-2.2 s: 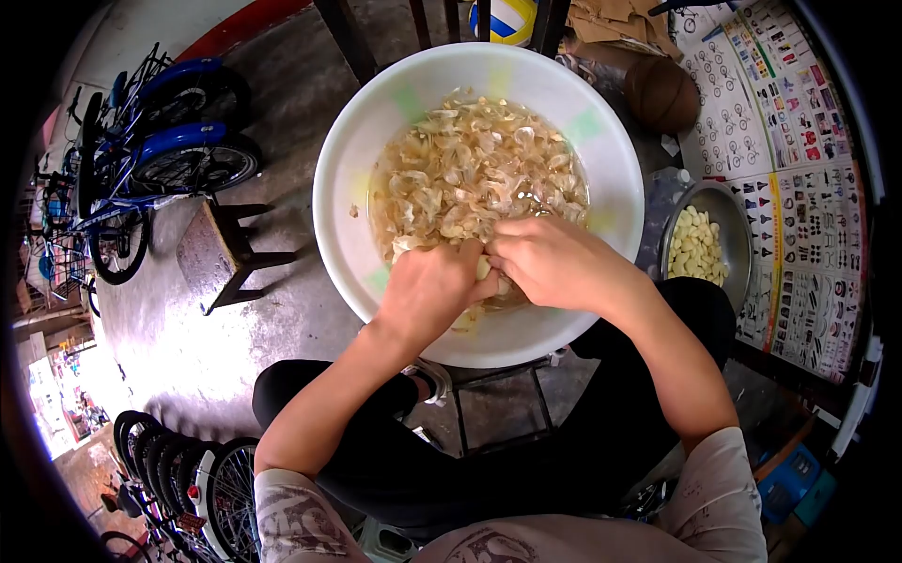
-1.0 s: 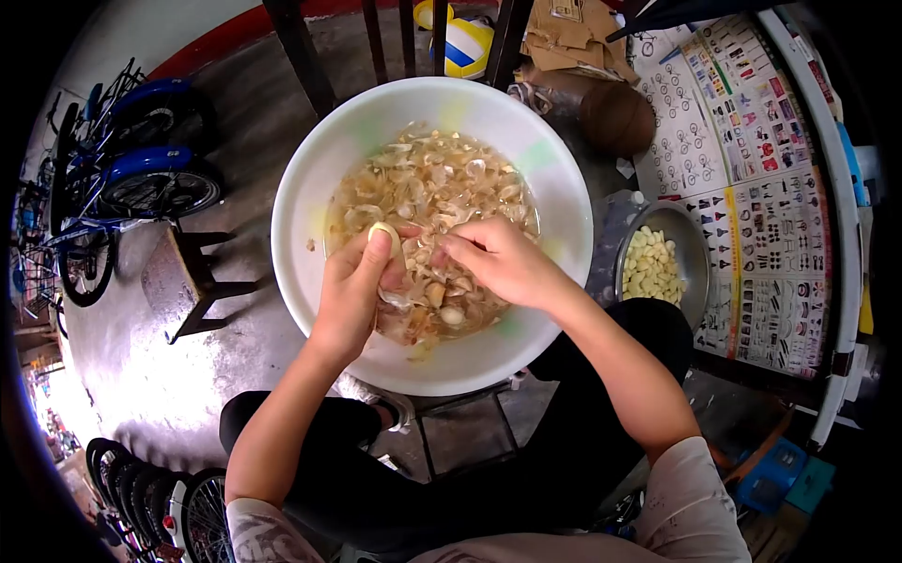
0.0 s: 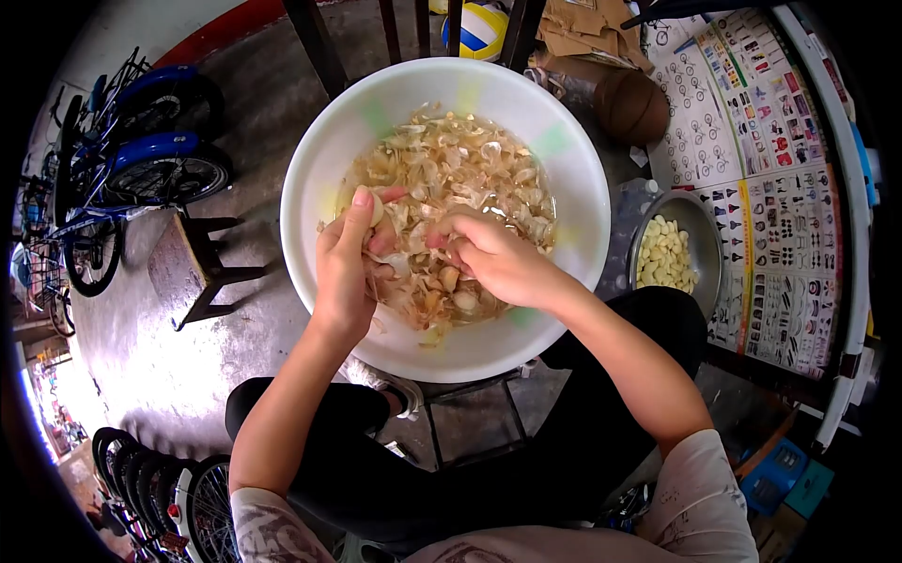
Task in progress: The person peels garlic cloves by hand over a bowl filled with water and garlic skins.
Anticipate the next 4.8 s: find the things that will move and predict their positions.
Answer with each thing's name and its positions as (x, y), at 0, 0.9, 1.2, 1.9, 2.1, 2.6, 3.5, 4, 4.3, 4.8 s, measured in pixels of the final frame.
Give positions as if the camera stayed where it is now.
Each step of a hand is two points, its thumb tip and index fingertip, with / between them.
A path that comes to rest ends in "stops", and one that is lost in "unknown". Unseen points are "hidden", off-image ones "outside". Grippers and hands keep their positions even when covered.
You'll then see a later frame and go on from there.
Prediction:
plump pale garlic clove: (372, 207) (368, 202) (402, 222) (438, 233) (441, 218) (450, 225) hidden hidden hidden hidden
left hand: (361, 186)/(401, 197) (369, 195)/(399, 205) (425, 223)/(425, 219) (426, 246)/(416, 234) (425, 248)/(412, 229) (416, 244)/(413, 224) (393, 236)/(400, 220) (408, 229)/(415, 216) (356, 189)/(371, 183) (327, 187)/(344, 175)
right hand: (457, 248)/(430, 243) (449, 238)/(445, 223) (451, 200)/(419, 213) (445, 216)/(418, 221) (453, 205)/(425, 214) (460, 201)/(432, 218) (459, 247)/(450, 245) (472, 241)/(467, 227) (478, 213)/(470, 214) (736, 220)/(724, 223)

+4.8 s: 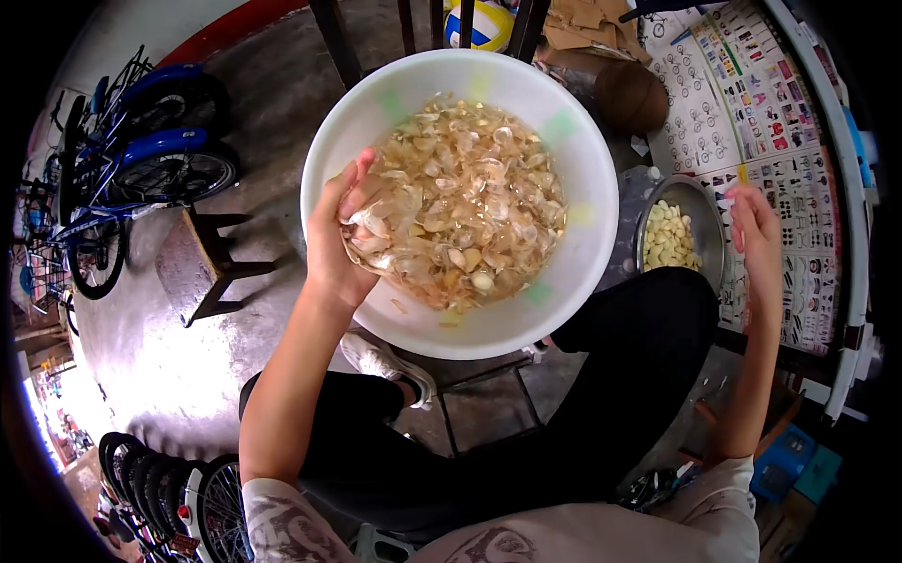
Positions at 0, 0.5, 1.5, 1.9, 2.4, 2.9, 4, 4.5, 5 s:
clump of wet garlic skins: (378, 222) (390, 222) (377, 219) (408, 238) (434, 244) (442, 257) (435, 246) hidden hidden
left hand: (353, 166)/(370, 155) (375, 173)/(379, 172) (355, 161)/(365, 160) (373, 171)/(398, 168) (426, 203)/(425, 165) (420, 200)/(435, 191) (427, 199)/(440, 206) (390, 212)/(387, 197) (422, 234)/(420, 216)
right hand: (736, 195)/(725, 198) (682, 246)/(683, 246) (714, 190)/(693, 185) (441, 214)/(412, 212) (453, 224)/(436, 223) (434, 267)/(426, 243) (450, 223)/(443, 219) (494, 206)/(494, 202) (497, 208)/(508, 211)

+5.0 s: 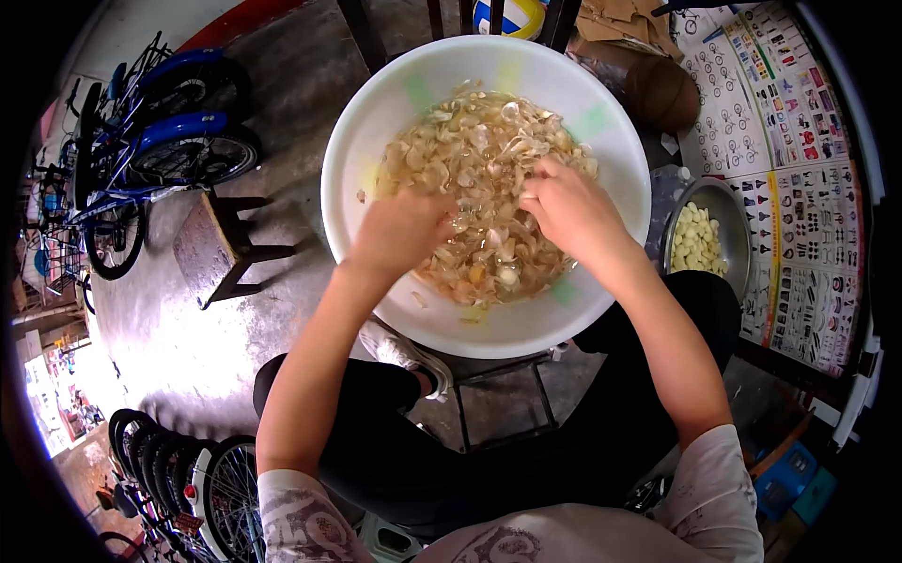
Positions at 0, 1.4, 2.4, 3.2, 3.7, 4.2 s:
tan-skinned yellowish garlic clove: hidden (457, 188) (477, 201) (478, 207) (478, 230) (468, 205)
left hand: (447, 227)/(446, 207) (467, 195)/(473, 180) (448, 197)/(461, 157) (482, 224)/(470, 212) (487, 247)/(473, 227) (475, 214)/(478, 191)
right hand: (526, 203)/(536, 206) (488, 199)/(494, 159) (492, 208)/(498, 194) (497, 212)/(501, 201) (496, 229)/(502, 224) (493, 227)/(500, 219)

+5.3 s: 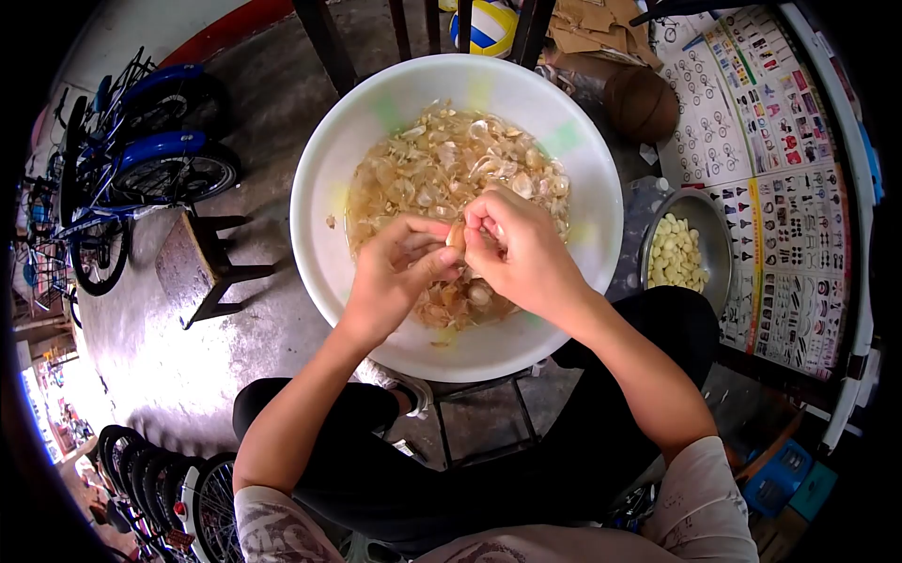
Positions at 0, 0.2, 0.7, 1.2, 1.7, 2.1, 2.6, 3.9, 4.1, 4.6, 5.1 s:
tan-skinned yellowish garlic clove: (455, 236) (435, 220) (450, 242) (450, 245) (433, 236) (439, 257) (442, 252) (439, 238) (409, 211) (414, 218) (437, 230)
whitish garlic clove: (498, 232) (497, 241) (505, 234) (514, 228) (522, 222) (500, 244) hidden hidden hidden (501, 233) (501, 244)
left hand: (457, 256)/(447, 231) (431, 233)/(427, 203) (446, 257)/(450, 223) (450, 260)/(453, 229) (452, 255)/(443, 235) (458, 274)/(441, 245) (458, 266)/(434, 246) (447, 253)/(442, 247) (397, 205)/(419, 199) (390, 199)/(421, 205) (435, 233)/(432, 229)
right hand: (466, 237)/(479, 228) (464, 256)/(478, 245) (465, 243)/(466, 227) (467, 243)/(477, 236) (483, 239)/(469, 219) (455, 252)/(452, 236) (461, 242)/(460, 237) (464, 254)/(475, 246) (465, 266)/(475, 256) (451, 249)/(464, 225) (458, 245)/(473, 244)

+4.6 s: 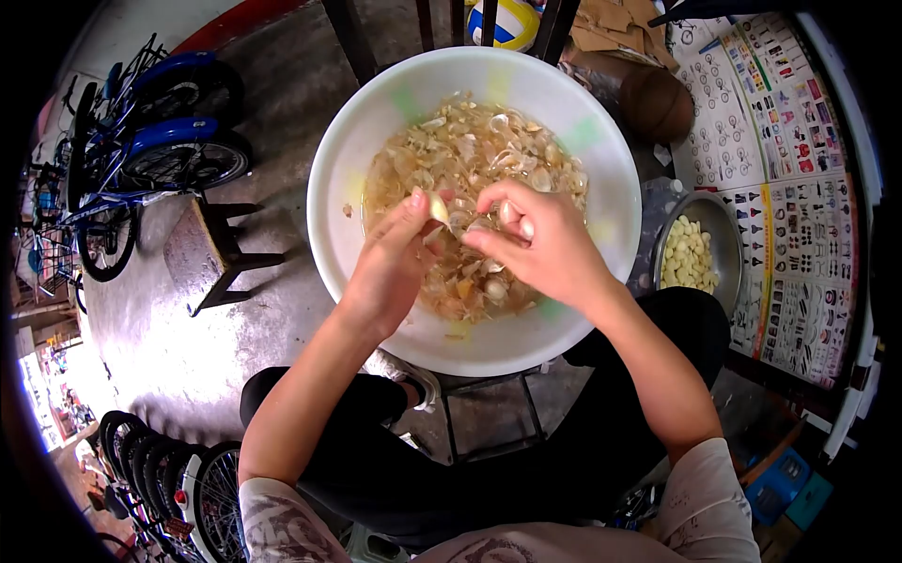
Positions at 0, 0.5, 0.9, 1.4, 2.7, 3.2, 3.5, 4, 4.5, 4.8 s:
tan-skinned yellowish garlic clove: (437, 208) (461, 222) (426, 188) hidden (420, 209) hidden hidden hidden hidden hidden
orange-brown garlic clove: hidden hidden hidden hidden (478, 226) (472, 212) (461, 217) (461, 226) (467, 233) (469, 233)
whitish garlic clove: (524, 227) (525, 238) (517, 244) hidden hidden hidden hidden hidden hidden hidden
left hand: (413, 188)/(443, 196) (459, 225)/(455, 220) (410, 190)/(431, 184) (433, 252)/(433, 246) (429, 205)/(412, 208) (440, 212)/(447, 203) (464, 226)/(464, 211) (446, 236)/(449, 226) (445, 243)/(455, 232) (451, 245)/(464, 226)
right hand: (473, 242)/(487, 217) (481, 237)/(496, 237) (481, 249)/(492, 252) (497, 242)/(495, 235) (479, 232)/(473, 229) (480, 222)/(473, 209) (481, 219)/(476, 206) (473, 228)/(470, 211) (478, 243)/(473, 223) (495, 231)/(484, 220)

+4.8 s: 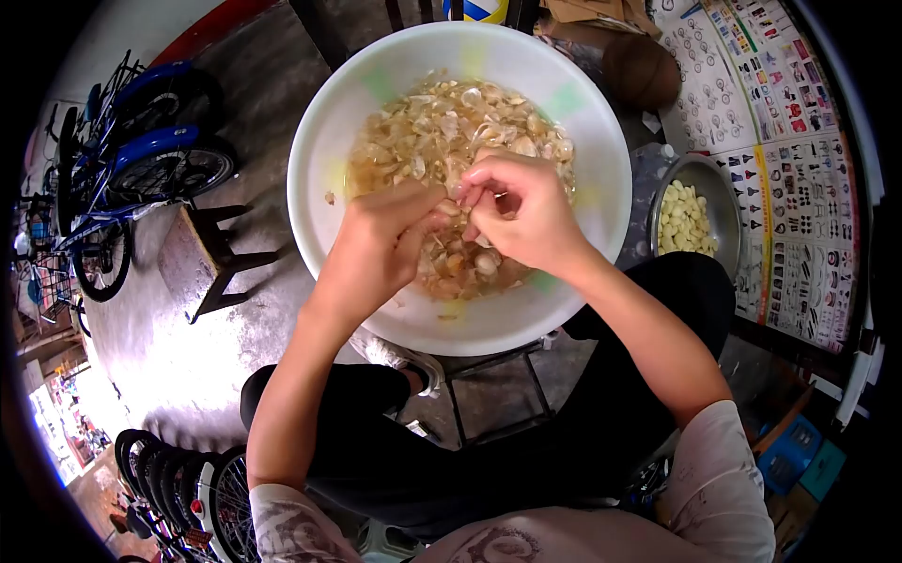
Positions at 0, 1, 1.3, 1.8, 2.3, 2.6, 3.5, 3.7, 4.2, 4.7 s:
tan-skinned yellowish garlic clove: hidden hidden hidden (399, 208) (398, 218) (407, 216) (410, 229) stops
orange-brown garlic clove: (450, 207) (429, 184) (414, 177) (434, 197) (439, 212) (445, 199) (444, 215) (450, 218) stops
left hand: (432, 221)/(443, 200) (434, 196)/(434, 177) (408, 183)/(428, 158) (445, 212)/(439, 179) (453, 222)/(445, 202) (447, 207)/(450, 191) (448, 228)/(430, 219) (455, 235)/(437, 226) (462, 243)/(438, 230) (462, 239)/(442, 228)
right hand: (476, 203)/(464, 192) (453, 189)/(445, 192) (492, 204)/(470, 194) (457, 196)/(446, 179) (463, 210)/(467, 205) (465, 204)/(473, 198) (470, 217)/(470, 207) (473, 225)/(476, 210) (471, 228)/(474, 219) (480, 221)/(475, 213)

